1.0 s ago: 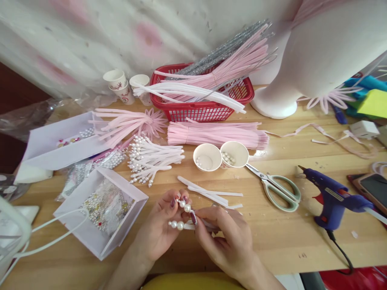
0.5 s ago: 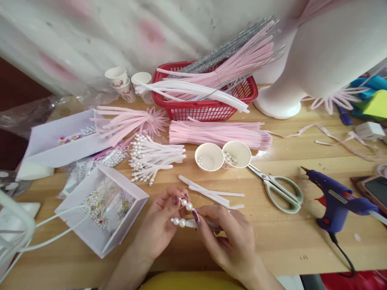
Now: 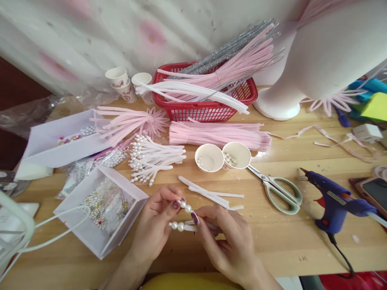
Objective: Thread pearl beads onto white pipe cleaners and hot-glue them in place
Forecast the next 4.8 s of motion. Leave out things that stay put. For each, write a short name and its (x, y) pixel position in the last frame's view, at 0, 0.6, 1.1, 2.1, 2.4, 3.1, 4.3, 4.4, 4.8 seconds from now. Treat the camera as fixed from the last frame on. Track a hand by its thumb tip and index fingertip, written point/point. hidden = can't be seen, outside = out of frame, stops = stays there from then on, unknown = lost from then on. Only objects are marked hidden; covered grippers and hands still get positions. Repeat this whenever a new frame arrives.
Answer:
pair of pearl-beaded white pipe cleaners: (193, 222) (199, 219) (199, 219) (197, 227) (196, 226) (196, 224) (199, 225) (199, 226) (198, 231)
left hand: (181, 201)/(175, 204) (173, 207)/(182, 213) (177, 208)/(179, 214) (176, 214)/(188, 216) (171, 212)/(182, 224) (176, 205)/(172, 231) (180, 207)/(182, 215) (177, 208)/(182, 216) (171, 213)/(180, 224)
right hand: (201, 219)/(196, 222) (210, 212)/(201, 218) (209, 213)/(200, 216) (208, 220)/(200, 228) (208, 218)/(198, 226) (205, 218)/(199, 223) (206, 219)/(198, 225) (205, 220)/(198, 226) (205, 223)/(197, 232)

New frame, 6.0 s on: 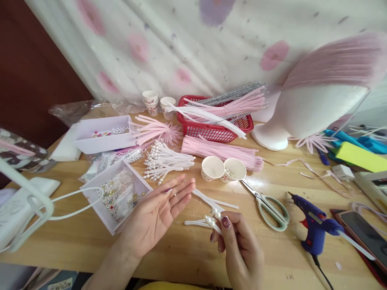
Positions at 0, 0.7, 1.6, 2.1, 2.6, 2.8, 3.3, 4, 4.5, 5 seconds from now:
blue hot glue gun: (314, 221) (314, 221) (319, 221) (345, 246) (280, 257) (254, 261) (255, 263) (255, 266) (257, 265) (259, 264)
pair of pearl-beaded white pipe cleaners: (220, 225) (214, 237) (193, 229) (193, 238) (192, 264) (192, 266) (193, 270) (193, 274) stops
left hand: (175, 190)/(184, 177) (212, 236)/(213, 236) (193, 227)/(192, 240) (192, 233)/(193, 248) (195, 260)/(193, 275) (194, 261)/(193, 277) (194, 264)/(190, 282) (195, 269)/(186, 287) (196, 271)/(188, 288) (196, 270)/(190, 288)
right hand: (224, 219)/(214, 228) (214, 243)/(212, 242) (316, 233)/(332, 234) (318, 234)/(309, 236) unknown

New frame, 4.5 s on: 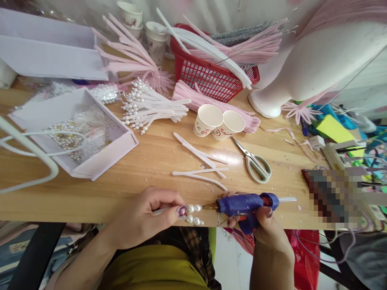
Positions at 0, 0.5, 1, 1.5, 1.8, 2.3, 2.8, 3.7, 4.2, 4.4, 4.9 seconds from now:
blue hot glue gun: (245, 206) (246, 206) (245, 206) (245, 206) (242, 205) (311, 175) (300, 173) stops
pair of pearl-beaded white pipe cleaners: (183, 214) (183, 215) (182, 215) (183, 215) (181, 212) (177, 187) (208, 183) (204, 187) (205, 184) (197, 198) (197, 197)
small pearl bead: hidden hidden hidden hidden hidden hidden hidden hidden hidden (171, 164) (175, 175)
left hand: (187, 210)/(176, 226) (187, 210)/(178, 226) (185, 210)/(175, 226) (186, 212)/(177, 227) (187, 208)/(180, 226) (186, 181)/(178, 190) (214, 181)/(211, 180) (171, 156)/(170, 167) (173, 163)/(167, 165) (172, 165)/(170, 167) (175, 174)/(170, 180)

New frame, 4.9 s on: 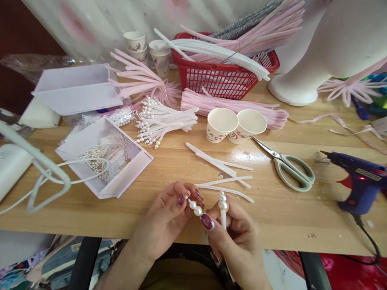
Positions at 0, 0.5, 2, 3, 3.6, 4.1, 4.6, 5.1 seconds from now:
pair of pearl-beaded white pipe cleaners: (215, 220) (214, 222) (222, 224) (218, 217) (219, 214) stops
small pearl bead: (187, 194) (187, 200) (191, 221) (196, 212) (198, 211) (198, 208) (199, 210) (200, 211)
left hand: (187, 195)/(184, 199) (188, 202)/(184, 204) (186, 217)/(195, 229) (192, 205)/(193, 219) (192, 205)/(197, 215) (192, 200)/(194, 216) (191, 206)/(198, 216) (193, 205)/(194, 218)
right hand: (206, 213)/(210, 230) (204, 216)/(209, 231) (210, 218)/(218, 237) (207, 211)/(212, 233) (208, 210)/(214, 232) (208, 210)/(213, 233) (209, 209)/(218, 233) (211, 211)/(216, 236)

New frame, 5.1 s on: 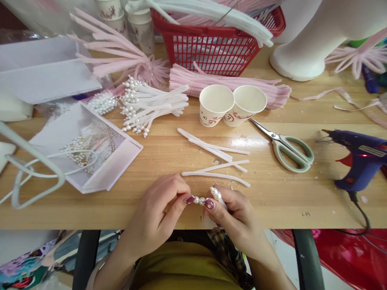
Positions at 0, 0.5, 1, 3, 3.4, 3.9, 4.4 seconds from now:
pair of pearl-beaded white pipe cleaners: (215, 203) (216, 204) (216, 204) (197, 166) (143, 51) hidden hidden
pair of white pipe cleaners: (216, 170) (216, 170) (216, 170) (216, 170) (216, 170) (215, 170) (224, 174)
small pearl bead: (193, 199) (193, 202) (193, 202) (175, 161) hidden hidden hidden
left hand: (186, 193)/(187, 206) (192, 199)/(192, 208) (187, 197)/(188, 204) (147, 169)/(164, 162) (153, 196)/(148, 201) (183, 180)/(192, 175) (194, 201)/(198, 209)
right hand: (205, 198)/(210, 222) (205, 200)/(212, 224) (205, 199)/(210, 223) (196, 170)/(197, 180) (145, 55)/(142, 63) unknown

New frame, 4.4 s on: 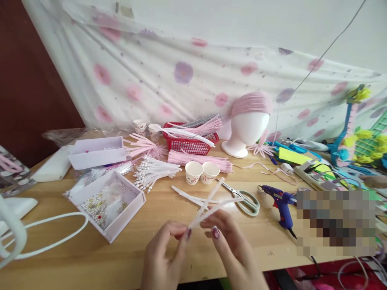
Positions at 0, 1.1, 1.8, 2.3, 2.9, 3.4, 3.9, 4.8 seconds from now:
pair of white pipe cleaners: (203, 213) (227, 202) (210, 225) (197, 239) (196, 230) (198, 230) (199, 232) (203, 225)
large pearl bead: hidden hidden (182, 197) (174, 209) (180, 210) (180, 210) (183, 210) (188, 212)
left hand: (185, 231)/(188, 238) (226, 166)/(224, 162) (184, 195)/(181, 192) (170, 206)/(176, 199) (177, 208)/(180, 203) (178, 205)/(180, 203) (183, 200)/(185, 211) (187, 204)/(187, 211)
right hand: (219, 226)/(211, 214) (231, 200)/(219, 202) (203, 212)/(196, 230) (186, 223)/(193, 258) (186, 219)/(193, 248) (189, 218)/(196, 247) (192, 222)/(201, 249) (196, 216)/(198, 238)

